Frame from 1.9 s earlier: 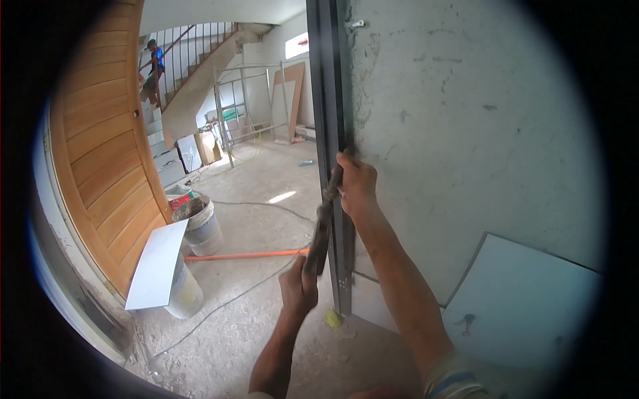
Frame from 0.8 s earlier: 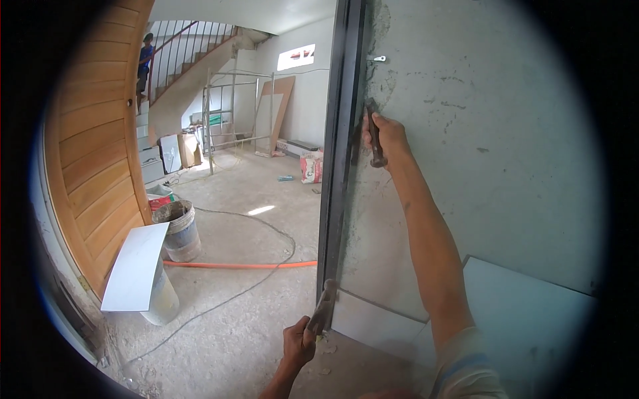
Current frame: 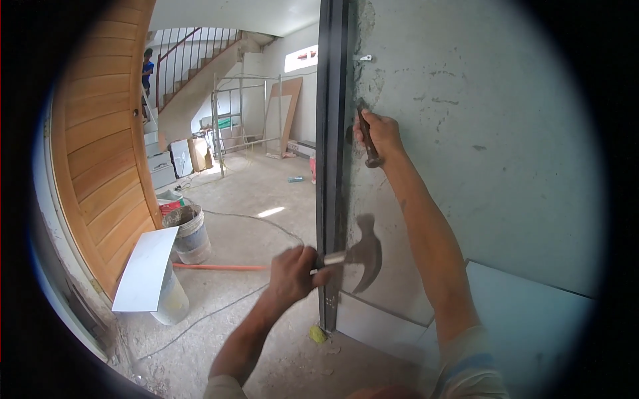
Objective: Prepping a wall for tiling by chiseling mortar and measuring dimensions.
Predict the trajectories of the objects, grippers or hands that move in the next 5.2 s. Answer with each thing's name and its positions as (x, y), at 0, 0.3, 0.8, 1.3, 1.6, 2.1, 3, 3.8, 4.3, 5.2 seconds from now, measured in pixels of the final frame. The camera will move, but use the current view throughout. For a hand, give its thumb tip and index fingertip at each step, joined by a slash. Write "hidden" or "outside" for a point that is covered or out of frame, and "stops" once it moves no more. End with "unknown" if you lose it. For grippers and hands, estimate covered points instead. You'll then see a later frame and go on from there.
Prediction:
claw hammer: (341, 257) (356, 262) (344, 194) (345, 194) (314, 318) (287, 349) (269, 331) (277, 281) (354, 99) (359, 106)
steel chisel: (366, 136) (364, 140) (365, 135) (368, 131) (389, 163) (337, 342) (375, 188) (377, 91) (376, 85) (368, 84)
left hand: (334, 271)/(312, 266) (349, 249)/(323, 236) (339, 208)/(311, 200) (344, 214)/(316, 209) (308, 325)/(302, 332) (286, 354)/(290, 368) (278, 338)/(277, 347) (281, 301)/(280, 310) (351, 134)/(324, 128) (351, 140)/(322, 140)
right hand: (365, 111)/(359, 123) (362, 114)/(356, 125) (361, 106)/(357, 118) (364, 102)/(362, 112) (390, 145)/(373, 143) (338, 329)/(331, 328) (359, 197)/(365, 198) (352, 92)/(361, 91) (350, 90)/(361, 87) (348, 92)/(358, 84)

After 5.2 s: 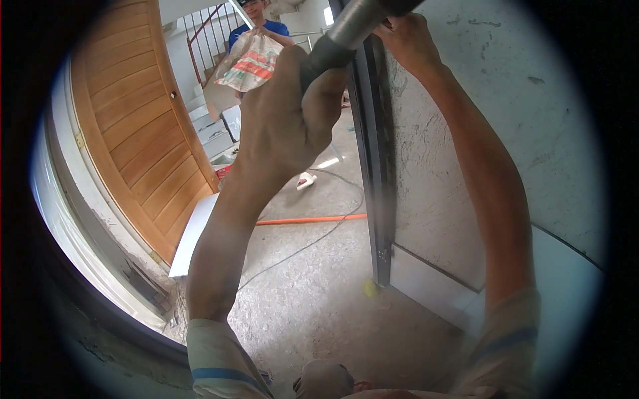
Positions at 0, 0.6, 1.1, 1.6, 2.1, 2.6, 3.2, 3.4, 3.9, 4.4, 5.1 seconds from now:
claw hammer: (349, 30) (332, 31) (334, 39) (331, 33) (334, 40) (318, 46) (266, 142) (284, 167) (318, 137) (357, 61) (353, 65)
steel chisel: (386, 15) (378, 15) hidden hidden hidden hidden (415, 24) (415, 74) hidden hidden hidden
left hand: (345, 70)/(318, 79) (320, 73)/(304, 79) (332, 80)/(307, 85) (334, 82)/(318, 74) (328, 76)/(304, 83) (305, 84)/(306, 79) (258, 177)/(274, 198) (275, 201)/(286, 214) (302, 180)/(307, 185) (339, 106)/(334, 100) (360, 99)/(337, 100)
right hand: (366, 26)/(378, 18) (355, 21)/(374, 19) (360, 20)/(376, 18) (358, 21)/(378, 20) (354, 21)/(375, 18) (351, 22)/(373, 19) (395, 26)/(402, 31) (390, 72)/(400, 71) (383, 36)/(396, 40) (375, 43)/(390, 34) (379, 28)/(389, 24)

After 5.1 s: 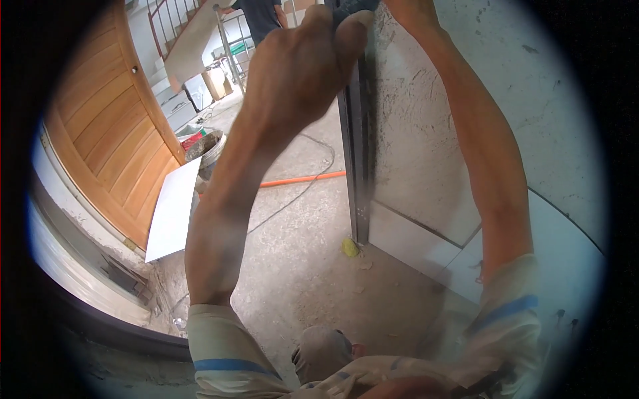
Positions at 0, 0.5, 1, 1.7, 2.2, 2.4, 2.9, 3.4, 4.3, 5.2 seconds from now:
claw hammer: (351, 8) (302, 235) (295, 283) (290, 329) stops
steel chisel: hidden hidden (389, 210) (329, 324) stops
left hand: (360, 41)/(330, 44) (328, 36)/(311, 48) (296, 295)/(291, 302) (324, 324)/(317, 318) stops
right hand: outside outside (370, 216)/(376, 223) (434, 258)/(453, 248) (395, 233)/(412, 218) (392, 231)/(407, 215) (375, 228)/(387, 209) (374, 221)/(385, 201) (380, 217)/(379, 204) (382, 222)/(378, 204)

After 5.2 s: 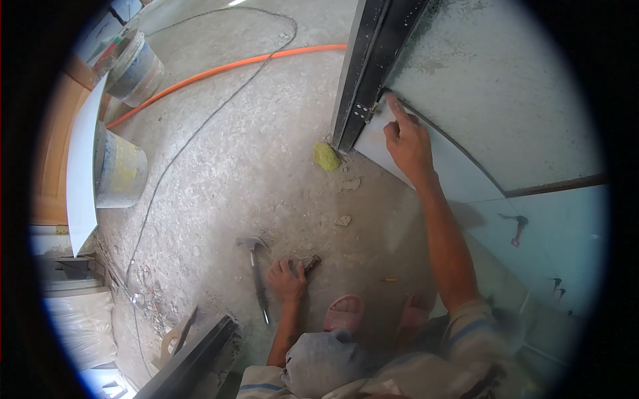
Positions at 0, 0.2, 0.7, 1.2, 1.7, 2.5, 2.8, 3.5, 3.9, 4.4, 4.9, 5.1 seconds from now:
claw hammer: (258, 278) (258, 278) (258, 278) (258, 278) (258, 278) (258, 278) (258, 278) (258, 278) (258, 278) (258, 278) (258, 278) (251, 267)
steel chisel: (310, 265) (309, 266) (310, 265) (308, 266) (311, 267) (308, 267) (306, 268) (299, 269) (302, 271) (321, 273) (364, 229) (376, 175)
left hand: (300, 264)/(287, 259) (300, 264)/(288, 260) (299, 265)/(287, 260) (299, 267)/(285, 262) (300, 267)/(289, 262) (298, 267)/(285, 263) (298, 267)/(285, 263) (290, 268)/(281, 264) (301, 278)/(290, 268) (305, 286)/(306, 279) (262, 279)/(244, 275) (266, 283)/(245, 280)
right hand: (394, 123)/(390, 94) (396, 123)/(393, 94) (408, 96)/(414, 95) (400, 90)/(413, 95) (401, 93)/(408, 91) (403, 129)/(407, 106) (385, 126)/(385, 96) (354, 275)/(356, 274) (378, 243)/(380, 228) (337, 260)/(338, 258) (364, 227)/(348, 232) (388, 168)/(367, 168)

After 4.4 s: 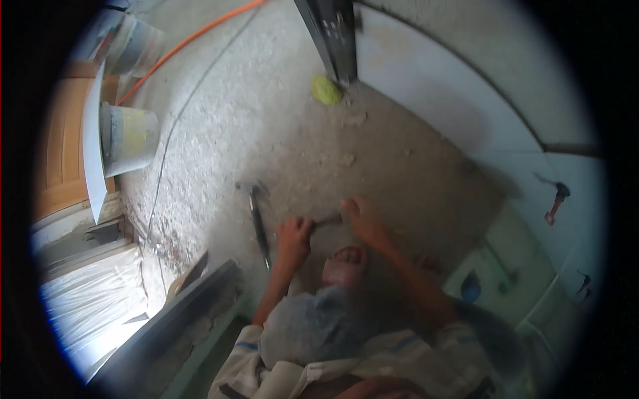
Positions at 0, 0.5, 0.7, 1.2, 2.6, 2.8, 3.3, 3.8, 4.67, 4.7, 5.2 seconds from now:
claw hammer: (258, 221) (258, 221) (257, 213) (260, 213) (238, 138) (220, 163) (234, 145) (247, 120) (255, 109) (259, 114) (279, 209)
steel chisel: (326, 221) (359, 176) (360, 107) (346, 62) (312, 40) (308, 40) (310, 37) (316, 34) (324, 20) (327, 20) (338, 184)
left hand: (308, 235)/(308, 227) (268, 226)/(250, 221) (275, 229)/(254, 226) (275, 230)/(256, 228) (261, 170)/(284, 167) (253, 177)/(281, 170) (262, 164)/(291, 178) (259, 162)/(289, 177) (276, 154)/(291, 177) (276, 154)/(293, 177) (286, 221)/(285, 228)
right hand: (342, 208)/(346, 206) (359, 174)/(343, 178) (375, 98)/(353, 100) (371, 46)/(338, 48) (345, 17)/(320, 22) (345, 16)/(320, 21) (345, 13)/(323, 19) (346, 11)/(325, 18) (352, 6)/(335, 9) (355, 4)/(338, 6) (337, 187)/(342, 190)

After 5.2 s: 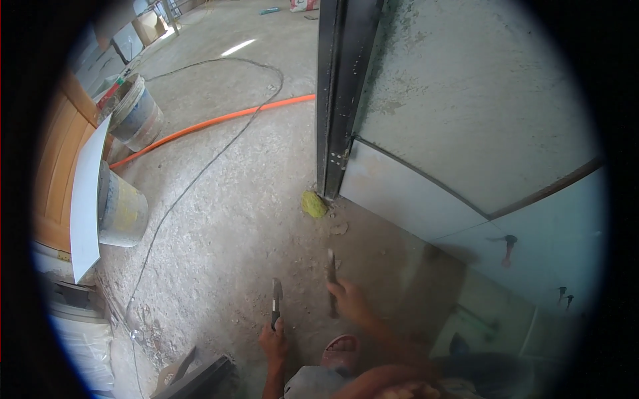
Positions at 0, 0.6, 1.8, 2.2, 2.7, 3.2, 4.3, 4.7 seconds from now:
claw hammer: (276, 309) (266, 314) (261, 314) (260, 311) (264, 310) (276, 308) (267, 327) (267, 327)
steel chisel: (332, 283) (345, 315) stops
left hand: (280, 321)/(278, 328) (270, 325)/(260, 330) (265, 323)/(251, 327) (262, 322)/(250, 328) (267, 320)/(254, 324) (281, 312)/(267, 308) (371, 323)/(376, 313) (382, 323)/(386, 313)
right hand: (331, 285)/(333, 288) (360, 166)/(359, 140) (407, 250)/(412, 247) (413, 225)/(414, 224) (436, 211)/(444, 217) (442, 289)/(440, 275) (450, 360)/(462, 337) (445, 347)/(445, 333)

